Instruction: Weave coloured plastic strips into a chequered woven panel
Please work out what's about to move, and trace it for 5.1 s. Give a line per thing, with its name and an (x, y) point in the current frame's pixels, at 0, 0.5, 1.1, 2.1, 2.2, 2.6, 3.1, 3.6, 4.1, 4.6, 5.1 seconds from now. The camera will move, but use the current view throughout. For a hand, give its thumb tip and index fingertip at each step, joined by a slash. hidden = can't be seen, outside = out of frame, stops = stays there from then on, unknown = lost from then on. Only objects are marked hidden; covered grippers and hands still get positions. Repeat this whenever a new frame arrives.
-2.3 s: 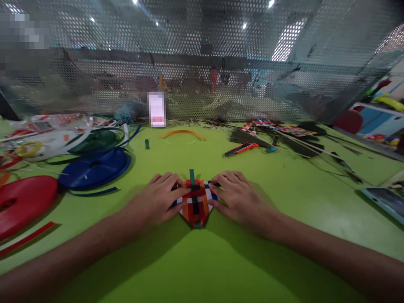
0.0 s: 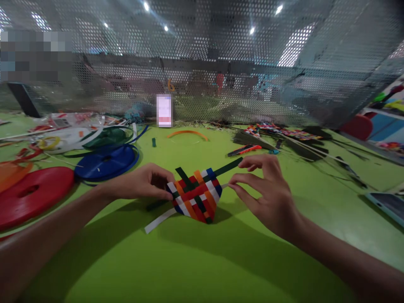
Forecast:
multicoloured woven strip panel: (196, 195) (197, 176) (197, 177) (193, 184) (195, 185) (204, 184) (221, 176) (229, 174) (232, 178) (239, 176) (238, 176)
left hand: (173, 200)/(178, 196) (168, 174)/(178, 175) (166, 172)/(176, 171) (167, 177)/(180, 177) (168, 178)/(180, 178) (183, 187)/(191, 153) (226, 168)/(226, 172) (236, 156)/(234, 162) (233, 156)/(233, 162) (241, 156)/(243, 162) (239, 154)/(243, 160)
right hand: (233, 180)/(231, 182) (253, 197)/(257, 204) (246, 204)/(242, 211) (217, 210)/(206, 201) (218, 209)/(209, 199) (229, 182)/(227, 181) (238, 173)/(236, 172) (249, 167)/(248, 164) (247, 163)/(243, 159) (253, 162)/(253, 154) (253, 161)/(254, 157)

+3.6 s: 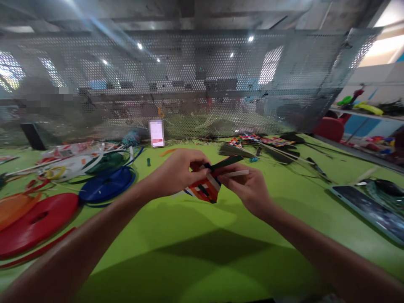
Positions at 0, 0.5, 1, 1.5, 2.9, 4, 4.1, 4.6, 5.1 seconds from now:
multicoloured woven strip panel: (204, 185) (208, 188) (212, 185) (212, 185) (202, 187) (201, 191) stops
left hand: (208, 170)/(208, 175) (208, 170)/(209, 175) (213, 170)/(216, 174) (212, 168)/(216, 172) (208, 169)/(210, 174) stops
right hand: (217, 178)/(218, 176) (218, 175)/(214, 172) (221, 174)/(218, 168) (221, 173)/(218, 170) (219, 181)/(209, 169) (213, 182)/(211, 174) (212, 182)/(210, 174) (215, 184)/(207, 169) (212, 182)/(211, 170)

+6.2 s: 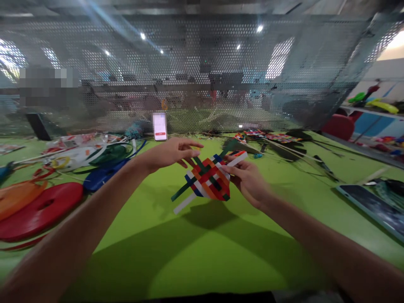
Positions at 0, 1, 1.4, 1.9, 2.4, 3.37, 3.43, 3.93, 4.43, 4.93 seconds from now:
multicoloured woven strip panel: (209, 179) (208, 174) (202, 176) (199, 181) (199, 177) (204, 189) stops
left hand: (202, 155)/(204, 148) (193, 177)/(194, 182) (186, 172)/(186, 180) (190, 177)/(187, 187) (187, 176)/(185, 188) (192, 187)/(192, 186) stops
right hand: (221, 167)/(222, 159) (222, 165)/(224, 160) (237, 155)/(241, 151) (195, 180)/(187, 175) (192, 186)/(186, 175) (200, 184)/(194, 185) (201, 186)/(195, 186) (203, 189)/(197, 191) stops

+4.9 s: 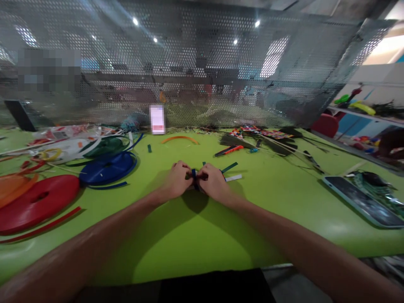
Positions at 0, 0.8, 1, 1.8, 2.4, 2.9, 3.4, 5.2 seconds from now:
multicoloured woven strip panel: (202, 179) (202, 179) (202, 180) (202, 180) (202, 179) (202, 179) (201, 180) (211, 184)
right hand: (201, 179)/(199, 181) (200, 180)/(199, 183) (200, 180)/(199, 183) (201, 178)/(199, 182) (200, 177)/(199, 182) (200, 177)/(200, 181) (200, 180)/(201, 183) (254, 212)/(239, 211)

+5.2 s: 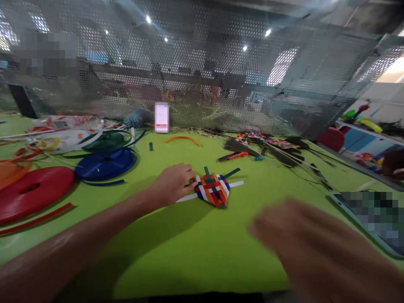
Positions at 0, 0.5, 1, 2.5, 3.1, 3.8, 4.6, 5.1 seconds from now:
multicoloured woven strip panel: (213, 189) (213, 192) (214, 192) (218, 185) (223, 184) (215, 178) (221, 175) (216, 185)
left hand: (196, 183)/(194, 183) (195, 194)/(192, 187) (195, 195)/(195, 188) (196, 170)/(194, 162) (202, 183)/(199, 183) (200, 172)/(199, 169) (206, 187)/(208, 180) (227, 247)/(228, 199)
right hand: (261, 228)/(245, 225) (230, 181)/(226, 180) (231, 181)/(228, 181) (237, 174)/(236, 168) (262, 172)/(255, 155) (242, 199)/(230, 183) (238, 176)/(240, 183) (228, 188)/(236, 196)

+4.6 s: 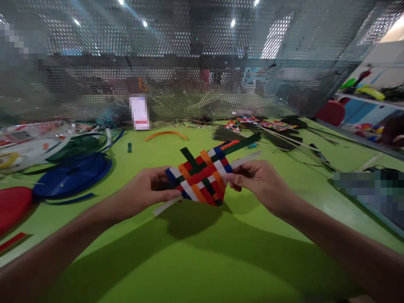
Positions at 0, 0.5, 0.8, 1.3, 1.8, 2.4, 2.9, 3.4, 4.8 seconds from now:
multicoloured woven strip panel: (201, 178) (201, 187) (201, 191) (202, 189) (193, 191) stops
left hand: (184, 195)/(188, 185) (214, 263)/(215, 202) (216, 265)/(214, 203) (204, 252)/(210, 207) (201, 228)/(205, 209) (201, 227)/(203, 218) (199, 228)/(205, 216) (197, 229)/(204, 212) (198, 229)/(204, 212)
right hand: (221, 178)/(226, 184) (216, 188)/(226, 197) (221, 187)/(235, 195) (232, 189)/(224, 194) (229, 200)/(217, 204) (219, 203)/(211, 203) (213, 195)/(208, 202) (212, 196)/(205, 202) (221, 195)/(217, 200)

